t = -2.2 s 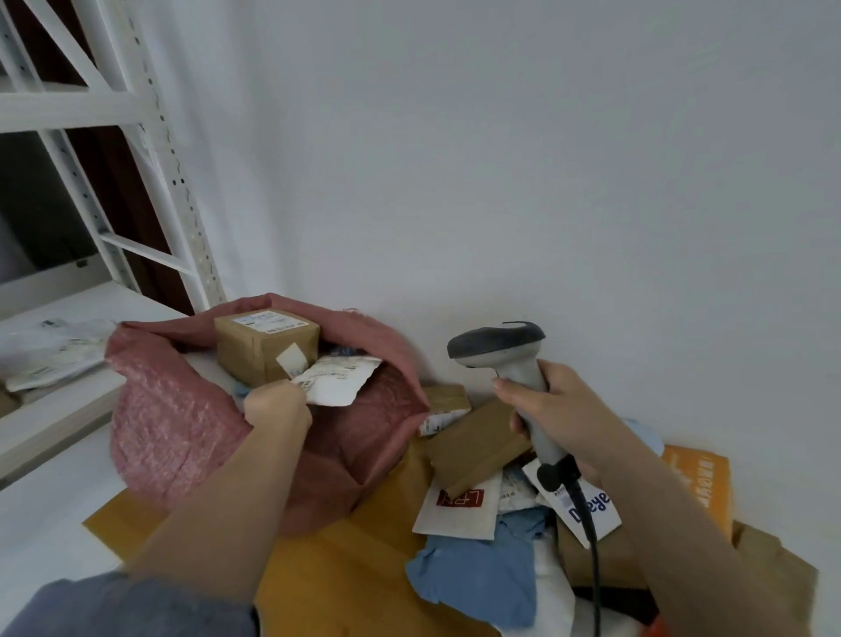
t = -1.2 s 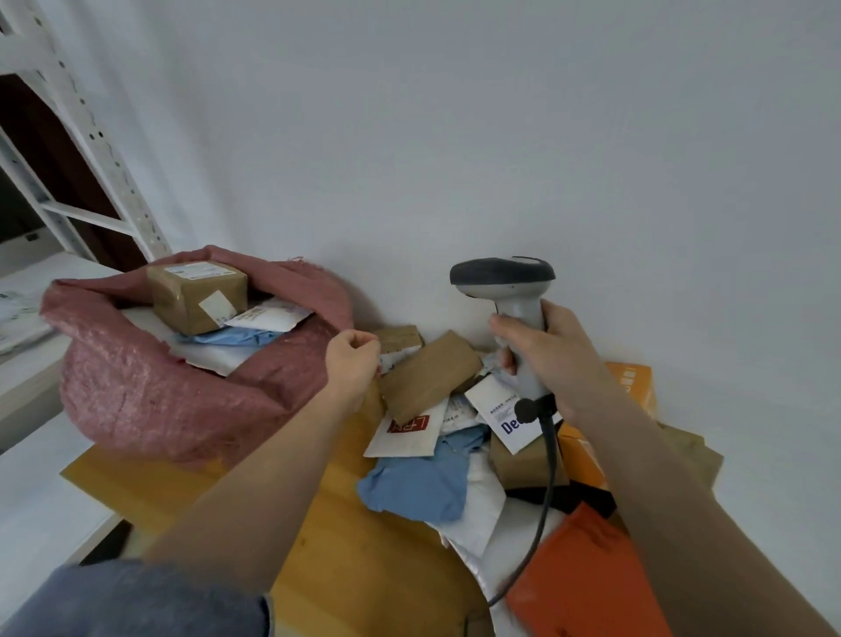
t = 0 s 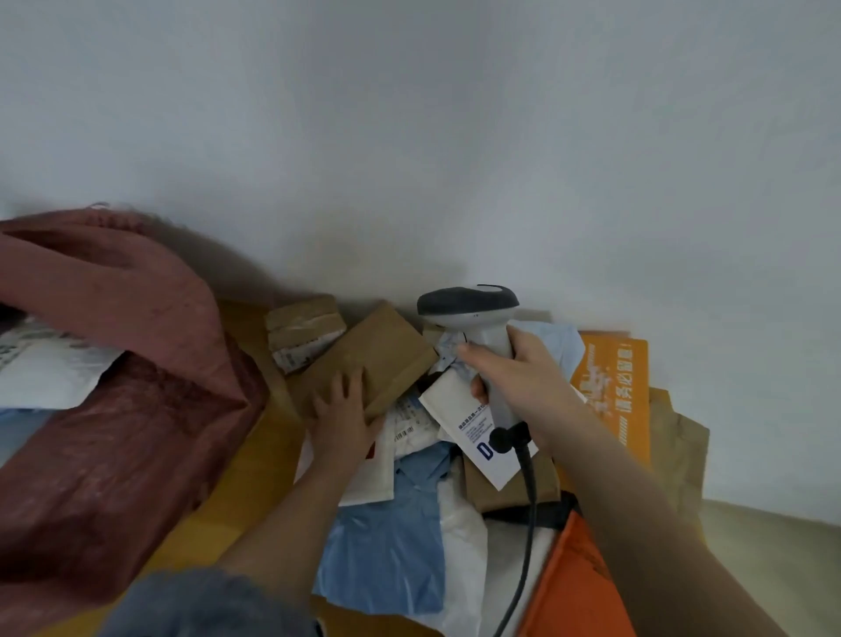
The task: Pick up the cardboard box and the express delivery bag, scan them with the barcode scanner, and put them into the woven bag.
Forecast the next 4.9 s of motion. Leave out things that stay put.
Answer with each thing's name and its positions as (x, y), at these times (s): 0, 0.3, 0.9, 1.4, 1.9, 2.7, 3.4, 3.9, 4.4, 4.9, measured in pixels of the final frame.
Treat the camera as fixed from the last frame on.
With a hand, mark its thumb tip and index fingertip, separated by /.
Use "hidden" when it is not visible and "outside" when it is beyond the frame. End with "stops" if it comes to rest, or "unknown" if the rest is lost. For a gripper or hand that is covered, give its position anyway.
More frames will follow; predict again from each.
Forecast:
gray barcode scanner: (485, 339) (506, 343) (702, 480) hidden hidden hidden hidden hidden hidden outside
flat cardboard box: (364, 366) (371, 347) (350, 395) (247, 633) outside outside outside outside outside outside
left hand: (385, 416)/(354, 368) (359, 388)/(346, 373) (297, 435)/(291, 418) (72, 628)/(108, 612) outside outside outside outside outside outside
right hand: (457, 340)/(462, 351) (478, 345)/(484, 357) (699, 485)/(609, 478) unknown

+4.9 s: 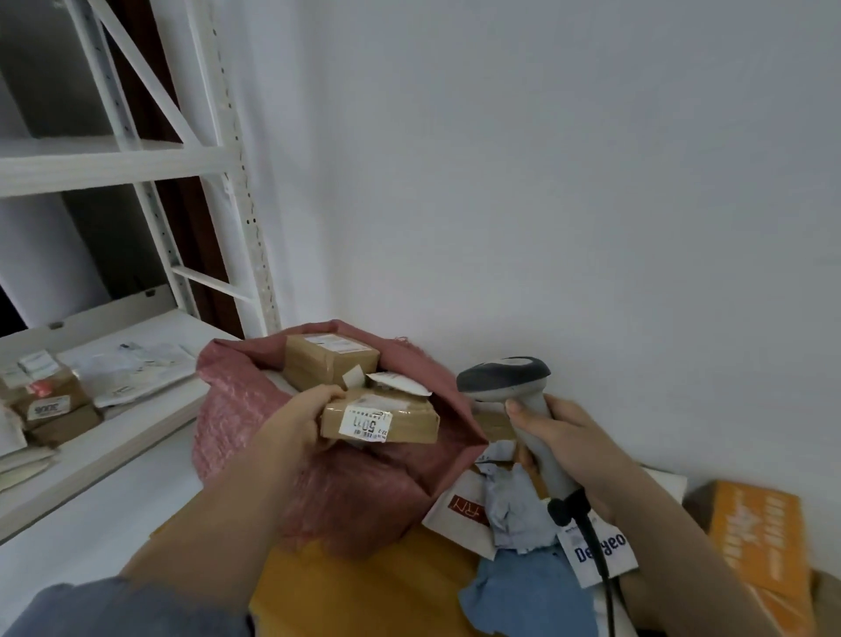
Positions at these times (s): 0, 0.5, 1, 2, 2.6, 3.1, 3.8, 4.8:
gray barcode scanner: (523, 406) (507, 403) (538, 414) (748, 488) (748, 483) (649, 417) (539, 383) (559, 398)
white Deeyeo envelope: (594, 542) (594, 542) (594, 542) (605, 519) (596, 475) (518, 401) (406, 331) (383, 394)
left hand: (348, 395)/(345, 406) (352, 377)/(353, 385) (382, 372)/(386, 362) (635, 568)/(606, 508) (592, 497)/(588, 491) (489, 412)/(504, 399) (378, 368)/(385, 334) (339, 385)/(330, 384)
right hand: (501, 401)/(500, 420) (487, 400)/(491, 422) (517, 407)/(520, 429) (723, 476)/(724, 499) (725, 473)/(727, 498) (628, 408)/(617, 427) (517, 385)/(515, 404) (537, 394)/(526, 411)

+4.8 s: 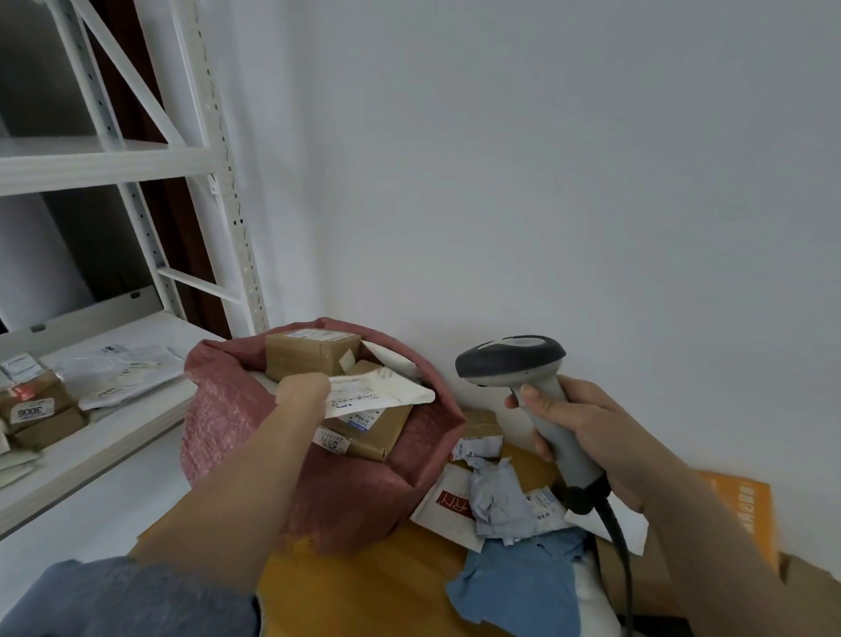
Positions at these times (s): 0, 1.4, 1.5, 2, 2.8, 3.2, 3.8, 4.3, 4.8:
gray barcode scanner: (535, 389) (674, 483) (671, 494) (668, 494) (668, 413) (689, 396) (703, 363) (727, 367) (740, 372)
white Deeyeo envelope: (371, 391) (357, 409) stops
blue delivery bag: (519, 584) (519, 584) (531, 593) (510, 563) (510, 473) (527, 394) (503, 327) (561, 358) (534, 361)
left hand: (327, 383)/(318, 382) (540, 543)/(521, 528) (560, 563)/(523, 541) (535, 566)/(523, 533) (492, 448)/(513, 445) (499, 368)/(511, 372) (505, 365)/(500, 341) (552, 357)/(555, 336) (517, 349)/(523, 343)
right hand: (514, 385)/(504, 403) (655, 470)/(646, 483) (652, 480)/(644, 494) (650, 481)/(642, 493) (651, 402)/(638, 418) (669, 387)/(652, 400) (683, 351)/(658, 371) (696, 355)/(688, 371) (715, 362)/(691, 378)

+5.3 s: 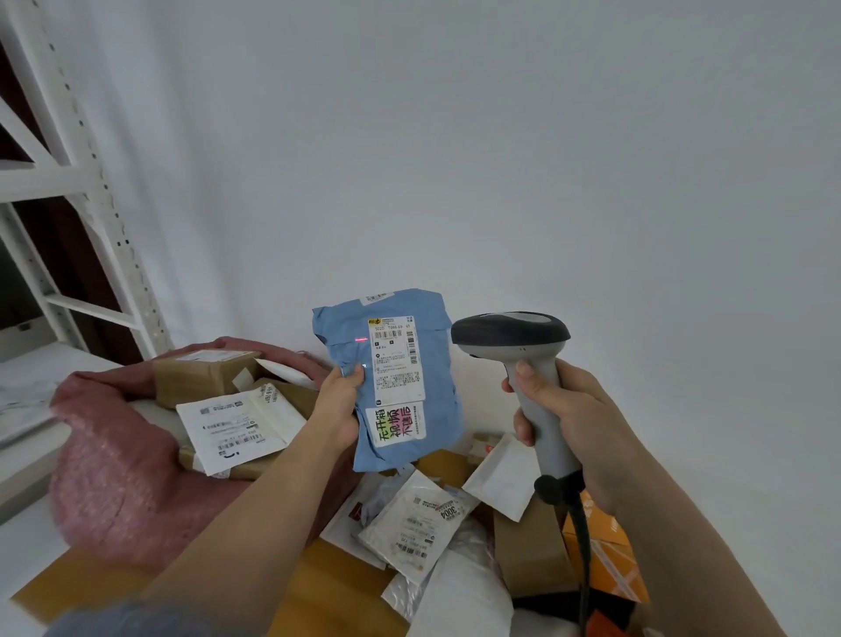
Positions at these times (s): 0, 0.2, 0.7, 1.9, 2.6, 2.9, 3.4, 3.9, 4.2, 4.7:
gray barcode scanner: (530, 368) (522, 374) (419, 359) (457, 384) (515, 441) (512, 462) (501, 444) (514, 462) (521, 471) (488, 465)
blue delivery bag: (392, 374) (378, 383) (281, 369) (222, 394) stops
white delivery bag marked 3004: (419, 524) (419, 524) (419, 524) (419, 524) (420, 525) (419, 534) (414, 503) (379, 415) (355, 387) (315, 373)
left hand: (366, 368)/(372, 362) (356, 376)/(363, 368) (237, 374)/(233, 362) (333, 381)/(335, 364) (410, 509)/(378, 478) (419, 542)/(384, 496) (404, 498)/(405, 500) (358, 428)/(364, 421) (332, 399)/(337, 392) (294, 385)/(299, 377)
right hand: (507, 362)/(500, 380) (501, 371)/(494, 390) (402, 355)/(399, 371) (440, 378)/(437, 388) (503, 434)/(497, 443) (502, 452)/(495, 466) (487, 436)/(483, 448) (497, 456)/(488, 471) (501, 468)/(493, 487) (463, 465)/(458, 490)

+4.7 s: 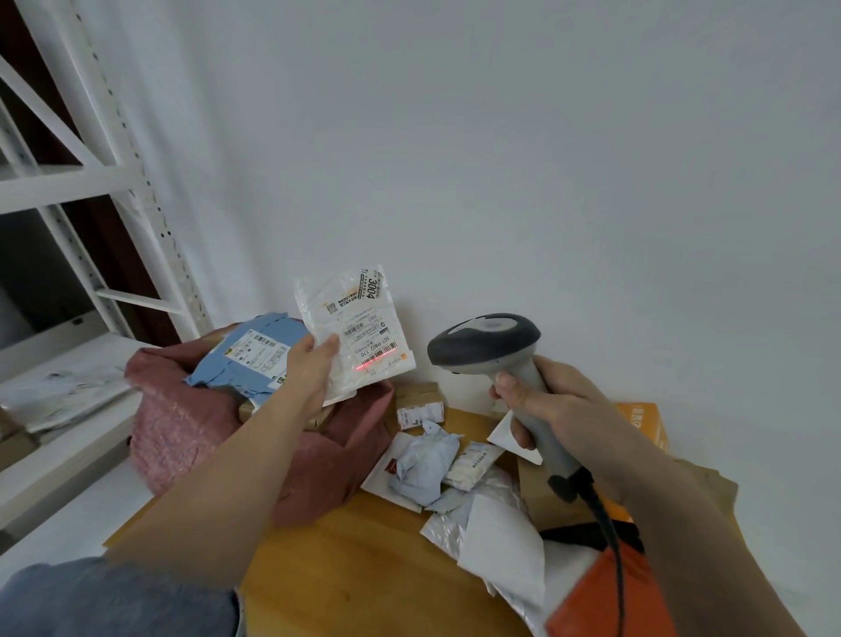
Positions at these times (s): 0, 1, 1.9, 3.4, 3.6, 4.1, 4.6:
gray barcode scanner: (511, 372) (500, 367) (442, 367) (483, 480) (487, 486) (477, 481) (468, 476)
white delivery bag marked 3004: (355, 330) (343, 341) (251, 368) (278, 368) (278, 368) (278, 368) (276, 383)
left hand: (336, 341)/(340, 336) (323, 348)/(326, 341) (242, 383)/(202, 379) (436, 397)/(442, 394) (430, 388)/(437, 385) (379, 346)/(390, 343) (312, 382)/(322, 352)
right hand: (491, 372)/(488, 393) (489, 369)/(484, 386) (431, 373)/(427, 389) (487, 510)/(494, 483) (486, 493)/(500, 486) (428, 412)/(432, 424) (361, 373)/(359, 381)

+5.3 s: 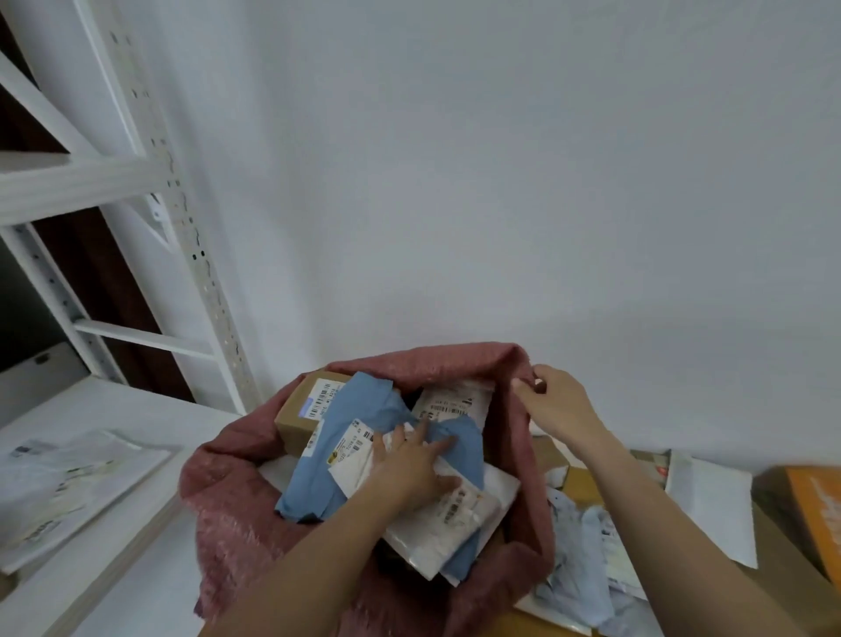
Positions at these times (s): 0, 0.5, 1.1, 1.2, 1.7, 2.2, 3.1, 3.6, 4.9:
red woven bag: (368, 506) (373, 519) (374, 483) (374, 487) (381, 497) (379, 503) (370, 527) (331, 598) (346, 528)
white delivery bag marked 3004: (427, 506) (421, 483) stops
left hand: (456, 475)/(454, 430) (270, 444)/(239, 415) (204, 342)/(226, 359) (199, 345)/(222, 364) (202, 367)/(209, 376) (341, 412)/(357, 412) (361, 475)/(348, 418) (289, 606)/(166, 536) (189, 530)/(191, 526)
right hand: (515, 377)/(521, 391) (533, 460)/(534, 460) (544, 321)/(528, 343) (534, 339)/(524, 361) (543, 376)/(537, 394) (537, 415)/(529, 384) (511, 520)/(524, 442) (520, 604)/(517, 570) (453, 449)/(470, 416)

